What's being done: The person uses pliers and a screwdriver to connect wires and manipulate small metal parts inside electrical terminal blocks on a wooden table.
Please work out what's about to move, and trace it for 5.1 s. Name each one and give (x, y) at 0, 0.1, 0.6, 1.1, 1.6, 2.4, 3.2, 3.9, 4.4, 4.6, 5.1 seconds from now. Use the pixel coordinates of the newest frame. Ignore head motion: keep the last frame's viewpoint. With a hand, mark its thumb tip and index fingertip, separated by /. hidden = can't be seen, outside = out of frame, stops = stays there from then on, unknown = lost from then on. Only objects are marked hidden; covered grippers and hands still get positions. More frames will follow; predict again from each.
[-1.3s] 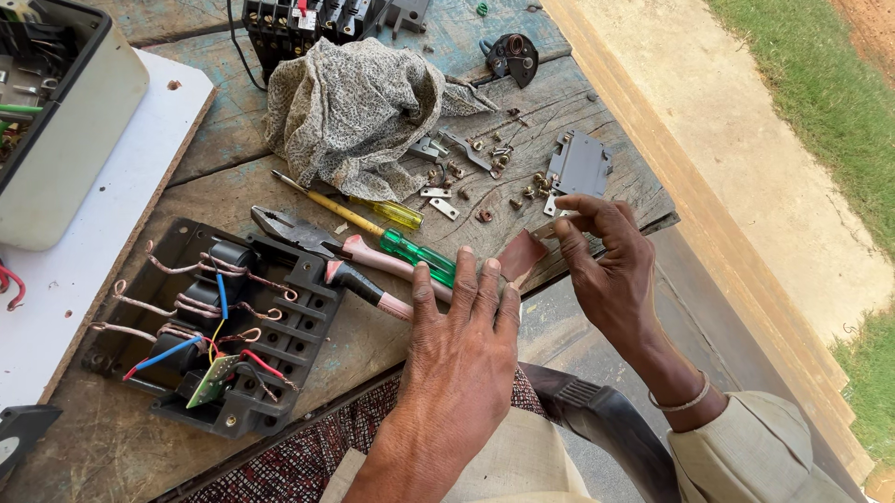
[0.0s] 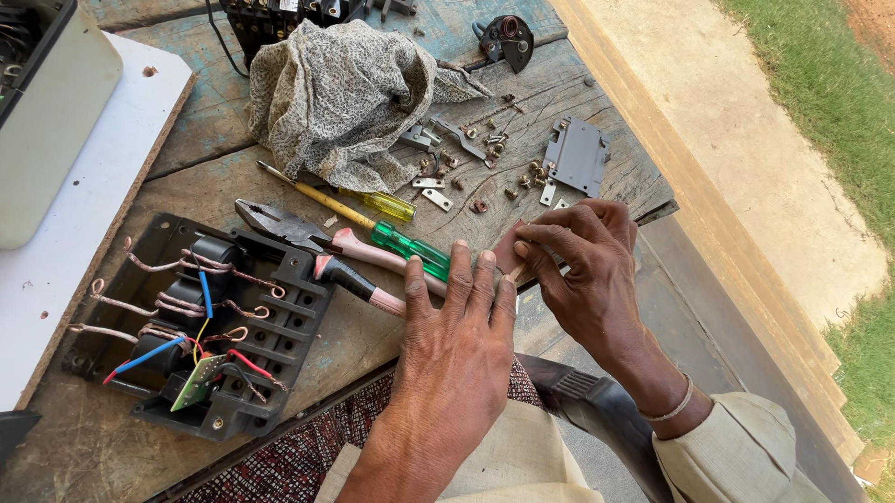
small metal contact piece: (516, 245) (512, 242) (509, 240) (515, 255) (505, 272) (508, 256) (515, 233) (514, 247) hidden hidden hidden
right hand: (517, 250)/(520, 229) (510, 257)/(512, 239) (511, 251)/(511, 235) (517, 257)/(519, 243) (516, 265)/(518, 254) (509, 267)/(509, 253) (513, 244)/(514, 232) (513, 265)/(516, 251) (512, 270)/(517, 257) (508, 267)/(509, 257) (500, 267)/(503, 256)

